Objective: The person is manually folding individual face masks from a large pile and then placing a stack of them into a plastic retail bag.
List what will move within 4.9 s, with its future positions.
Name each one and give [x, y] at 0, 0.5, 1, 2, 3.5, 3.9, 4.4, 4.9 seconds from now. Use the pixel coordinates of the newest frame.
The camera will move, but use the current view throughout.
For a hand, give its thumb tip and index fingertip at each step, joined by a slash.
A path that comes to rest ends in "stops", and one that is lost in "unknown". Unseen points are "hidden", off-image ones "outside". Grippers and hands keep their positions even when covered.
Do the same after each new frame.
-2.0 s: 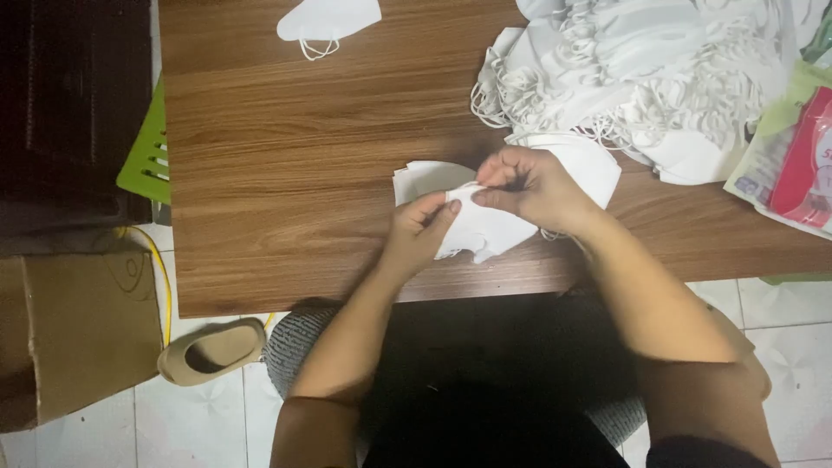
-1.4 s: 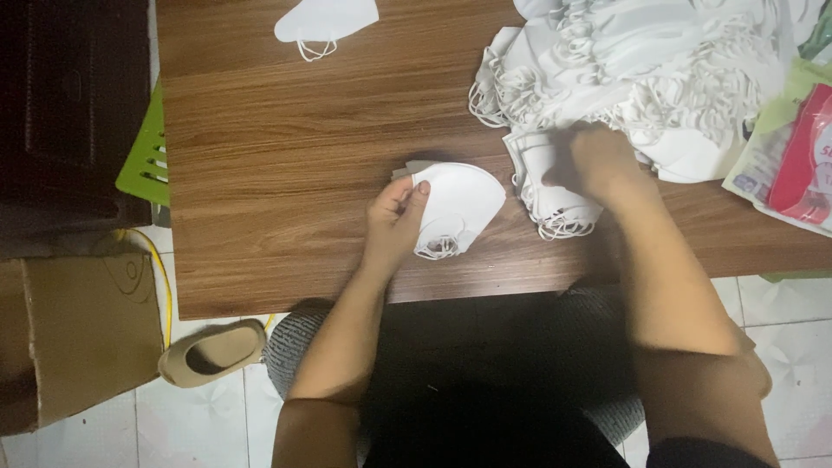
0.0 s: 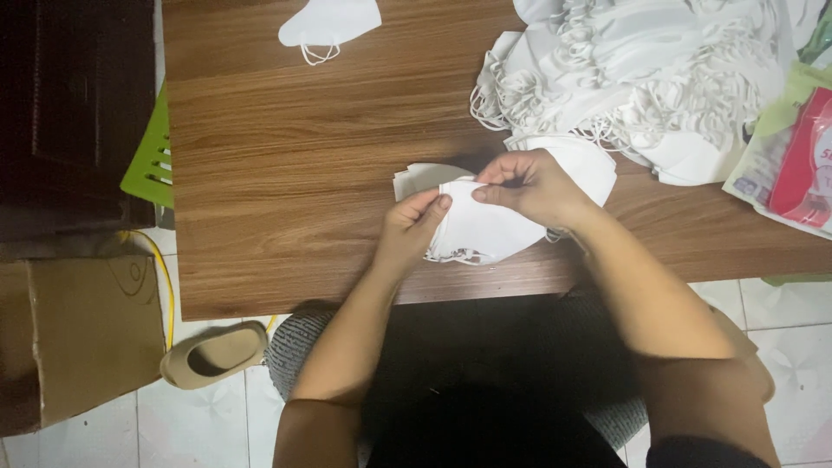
stack of folded white masks: [478, 221] [460, 210] [456, 209] [466, 218] [458, 206] [450, 200] [455, 209] [466, 211]
white face mask: [585, 166] [585, 166] [552, 179] [479, 218] hidden hidden hidden hidden
white face mask: hidden hidden hidden [582, 165] [555, 173] [569, 170] [485, 207] [478, 213]
left hand: [445, 200]/[449, 195] [430, 192]/[435, 186] [421, 184]/[427, 178] [435, 191]/[441, 187] [418, 181]/[420, 178] [417, 178]/[419, 174] [436, 185]/[437, 179] [444, 192]/[444, 184]
right hand: [480, 198]/[480, 188] [516, 181]/[510, 165] [543, 179]/[550, 141] [479, 195]/[481, 187] [547, 169]/[559, 147] [565, 163]/[568, 146] [480, 190]/[485, 181] [473, 191]/[476, 188]

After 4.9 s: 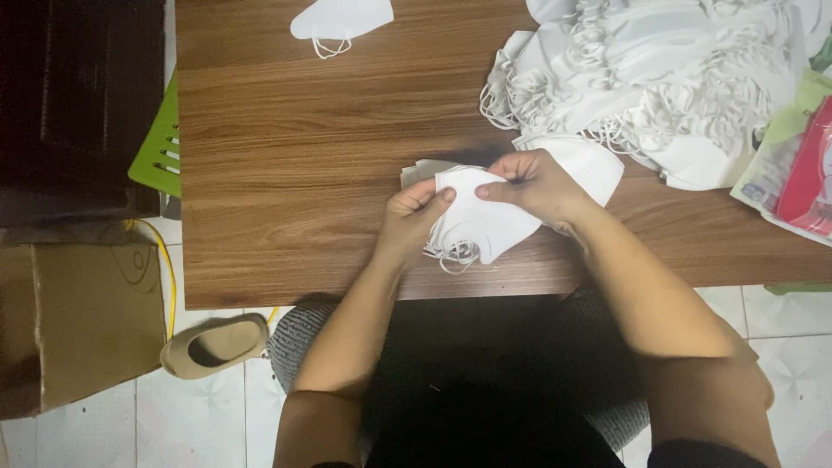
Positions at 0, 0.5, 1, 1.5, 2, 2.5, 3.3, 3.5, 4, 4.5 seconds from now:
stack of folded white masks: [473, 213] [470, 206] [464, 203] [460, 201] [455, 201] [473, 211] [471, 210] [471, 210] [469, 208] [459, 216]
white face mask: [591, 166] [591, 166] [558, 175] [561, 176] [557, 190] [500, 214] hidden hidden hidden hidden
white face mask: hidden hidden hidden hidden hidden [588, 169] [588, 169] [563, 175] [569, 176] [530, 209]
left hand: [453, 193]/[452, 185] [435, 187]/[437, 180] [427, 180]/[429, 172] [425, 179]/[427, 173] [424, 178]/[428, 173] [447, 187]/[446, 179] [443, 189]/[439, 177] [442, 187]/[439, 177] [438, 191]/[438, 167] [449, 191]/[449, 179]
right hand: [481, 193]/[485, 190] [516, 170]/[518, 162] [554, 183]/[571, 143] [568, 165]/[575, 140] [552, 150]/[556, 138] [488, 186]/[493, 176] [555, 165]/[562, 143] [557, 175]/[568, 148] [564, 171]/[566, 147] [501, 198]/[502, 183]

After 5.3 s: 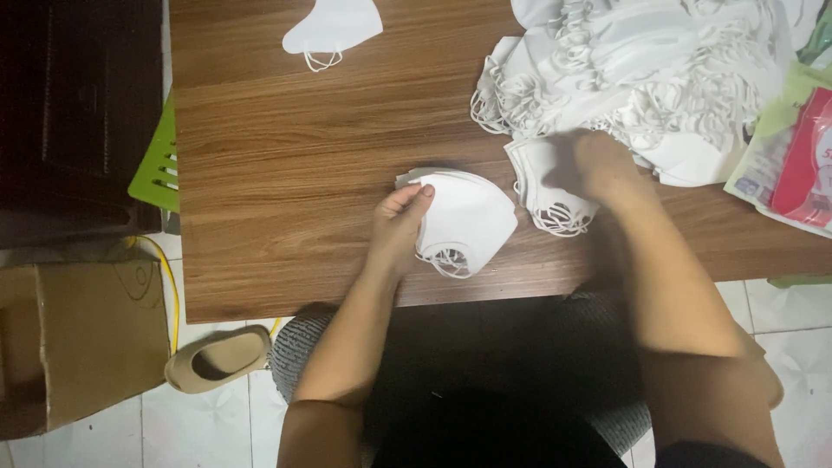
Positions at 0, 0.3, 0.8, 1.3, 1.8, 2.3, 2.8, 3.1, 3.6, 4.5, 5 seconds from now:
white face mask: [543, 178] [543, 178] [544, 179] [546, 180] [547, 180] [558, 166] [493, 221] [488, 223] [485, 225] hidden hidden
white face mask: hidden hidden hidden hidden hidden hidden [581, 167] [581, 167] [581, 167] [546, 186] [549, 189]
left hand: [430, 190]/[431, 189] [424, 189]/[424, 189] [425, 190]/[425, 192] [434, 188]/[435, 189] [423, 183]/[425, 181] [411, 180]/[418, 177] [445, 199]/[448, 195] [445, 200]/[449, 196] [443, 203]/[449, 197] [423, 190]/[431, 182] [423, 189]/[430, 184]
right hand: [546, 178]/[550, 146] [547, 185]/[552, 144] [543, 186]/[554, 144] [542, 185]/[558, 142] [558, 171]/[560, 140] [576, 136]/[574, 124] [489, 196]/[490, 182] [482, 198]/[484, 188] [482, 200]/[482, 191] [543, 182]/[551, 151] [538, 190]/[547, 151]

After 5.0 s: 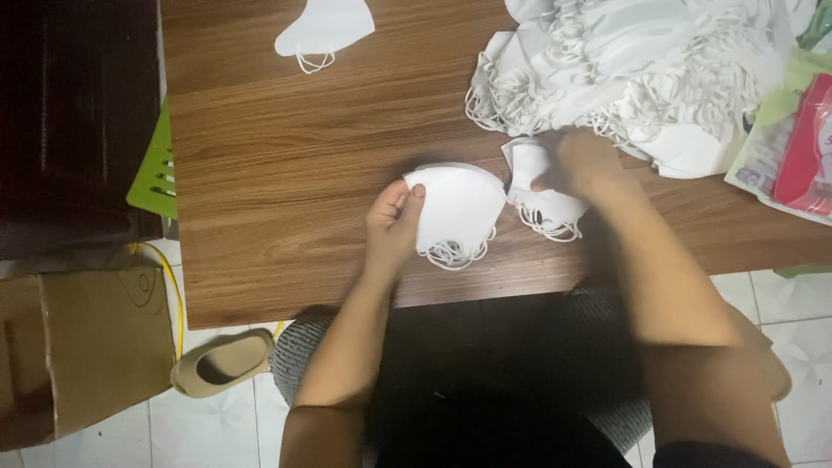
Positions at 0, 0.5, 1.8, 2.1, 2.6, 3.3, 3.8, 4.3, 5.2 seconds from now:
stack of folded white masks: [458, 211] [455, 207] [476, 224] [472, 217] [463, 212] [455, 207] [459, 215] [477, 221] [460, 210]
white face mask: [546, 185] [551, 176] [483, 223] [475, 217] hidden hidden hidden hidden hidden
white face mask: hidden hidden [578, 165] [578, 165] [578, 165] [554, 185] [492, 212] [484, 223] hidden
left hand: [417, 187]/[425, 182] [410, 183]/[418, 178] [440, 204]/[445, 193] [434, 197]/[439, 187] [415, 186]/[423, 180] [409, 184]/[416, 175] [431, 193]/[436, 186] [441, 200]/[445, 191] [422, 188]/[426, 180]
right hand: [534, 185]/[543, 146] [550, 157]/[548, 139] [475, 199]/[476, 192] [487, 172]/[490, 179] [543, 184]/[553, 151] [547, 169]/[550, 152] [492, 190]/[494, 178] [475, 197]/[480, 188] [532, 185]/[562, 159]

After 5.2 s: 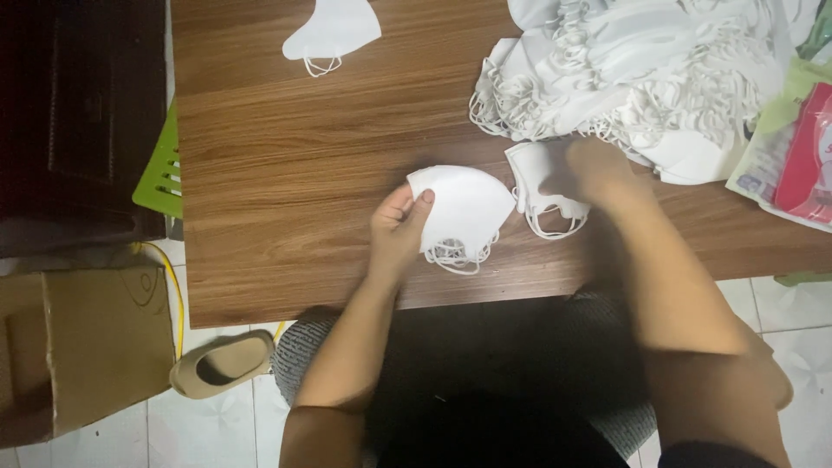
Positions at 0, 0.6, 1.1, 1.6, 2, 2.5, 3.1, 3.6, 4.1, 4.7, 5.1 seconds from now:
stack of folded white masks: [464, 213] [467, 215] [463, 214] [459, 210] [458, 216] [482, 227] [486, 228] [448, 201] [464, 216] stops
white face mask: [543, 178] [542, 179] [554, 186] [567, 171] [517, 232] [486, 227] [490, 229] hidden hidden hidden hidden
white face mask: hidden hidden hidden hidden [575, 165] [575, 165] [575, 165] [575, 165] [548, 184] [572, 171] [502, 219]
left hand: [427, 191]/[431, 184] [431, 195]/[434, 189] [426, 193]/[431, 187] [421, 190]/[423, 183] [435, 194]/[438, 186] [444, 203]/[454, 195] [458, 210]/[462, 196] [400, 183]/[398, 168] [438, 202]/[444, 188] [437, 204]/[438, 190] [436, 196]/[442, 186]
right hand: [535, 190]/[566, 165] [540, 192]/[550, 153] [550, 187]/[558, 168] [546, 163]/[558, 144] [508, 223]/[508, 208] [481, 213]/[485, 205] [479, 213]/[483, 206] [548, 180]/[553, 150] [543, 180]/[555, 146] [565, 146]/[564, 125] [502, 182]/[499, 162]

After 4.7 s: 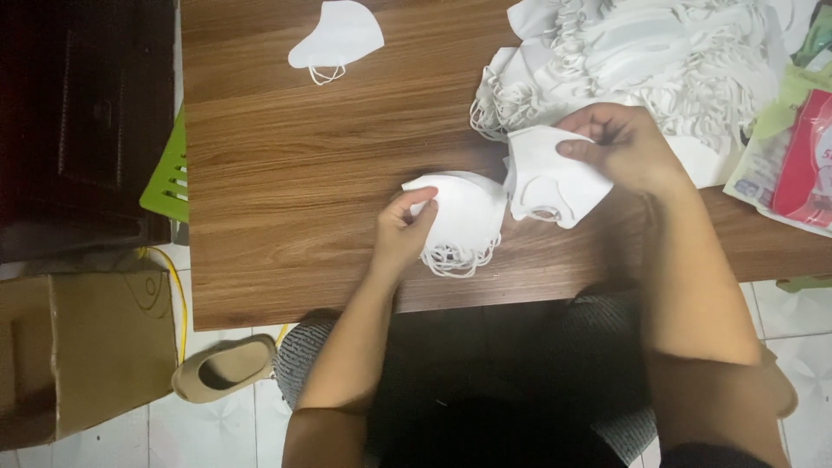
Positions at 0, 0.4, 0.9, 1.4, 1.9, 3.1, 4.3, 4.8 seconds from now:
white face mask: [556, 174] [488, 219] [467, 218] [466, 209] [472, 186] hidden hidden hidden
white face mask: hidden hidden [549, 176] [549, 176] [549, 176] [539, 192] [472, 206] [463, 211]
left hand: [437, 207]/[438, 194] [435, 200]/[442, 190] [426, 195]/[434, 192] [423, 190]/[428, 192] [420, 186]/[428, 189] [428, 192]/[432, 196] stops
right hand: [562, 151]/[561, 130] [501, 186]/[497, 167] [485, 202]/[485, 179] [519, 196]/[518, 189] [529, 163]/[525, 159] [545, 187]/[565, 155] [503, 168]/[502, 159] [495, 174]/[495, 167]

